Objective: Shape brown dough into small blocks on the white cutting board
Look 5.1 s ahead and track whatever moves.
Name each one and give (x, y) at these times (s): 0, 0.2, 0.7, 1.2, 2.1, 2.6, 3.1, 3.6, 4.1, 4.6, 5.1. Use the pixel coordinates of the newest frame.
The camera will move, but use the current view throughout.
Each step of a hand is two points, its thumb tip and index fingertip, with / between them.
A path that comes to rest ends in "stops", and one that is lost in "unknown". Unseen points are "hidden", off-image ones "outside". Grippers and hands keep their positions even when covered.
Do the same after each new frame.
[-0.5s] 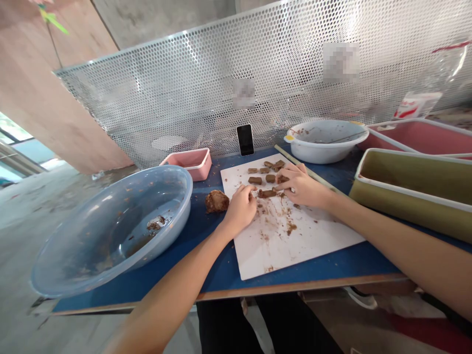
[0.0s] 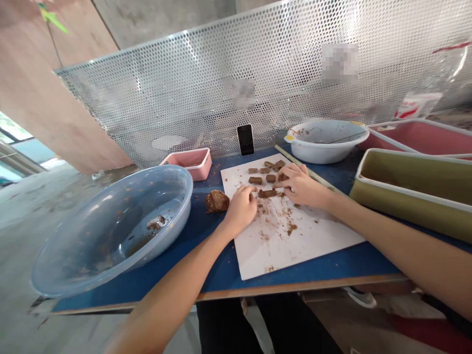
left hand: (250, 198)/(259, 192) (250, 197)/(259, 192) (249, 196)/(258, 190) (249, 199)/(257, 191) (249, 197)/(257, 190) (249, 196)/(257, 189) (249, 197)/(257, 190) (247, 198)/(254, 190) (248, 198)/(256, 190) (251, 181)/(265, 179) (245, 191)/(257, 190)
right hand: (285, 187)/(273, 191) (285, 187)/(272, 191) (276, 188)/(269, 186) (269, 196)/(267, 190) (269, 207)/(262, 205) (270, 205)/(265, 204) (276, 192)/(276, 196) (267, 197)/(264, 185) (273, 191)/(269, 184) (279, 182)/(272, 182) (275, 190)/(266, 187)

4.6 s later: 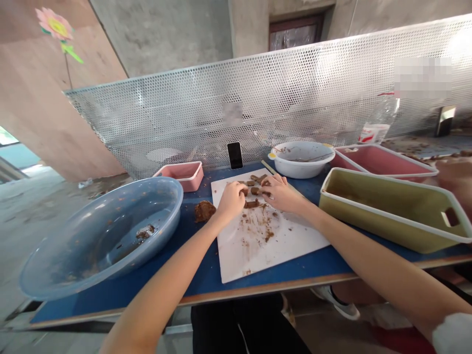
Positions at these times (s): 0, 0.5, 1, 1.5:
left hand: (237, 193)/(249, 192) (232, 203)/(243, 201) (235, 206)/(244, 205) (236, 205)/(246, 205)
right hand: (262, 194)/(256, 195) (258, 202)/(251, 199) (255, 204)/(248, 202) (254, 204)/(247, 201)

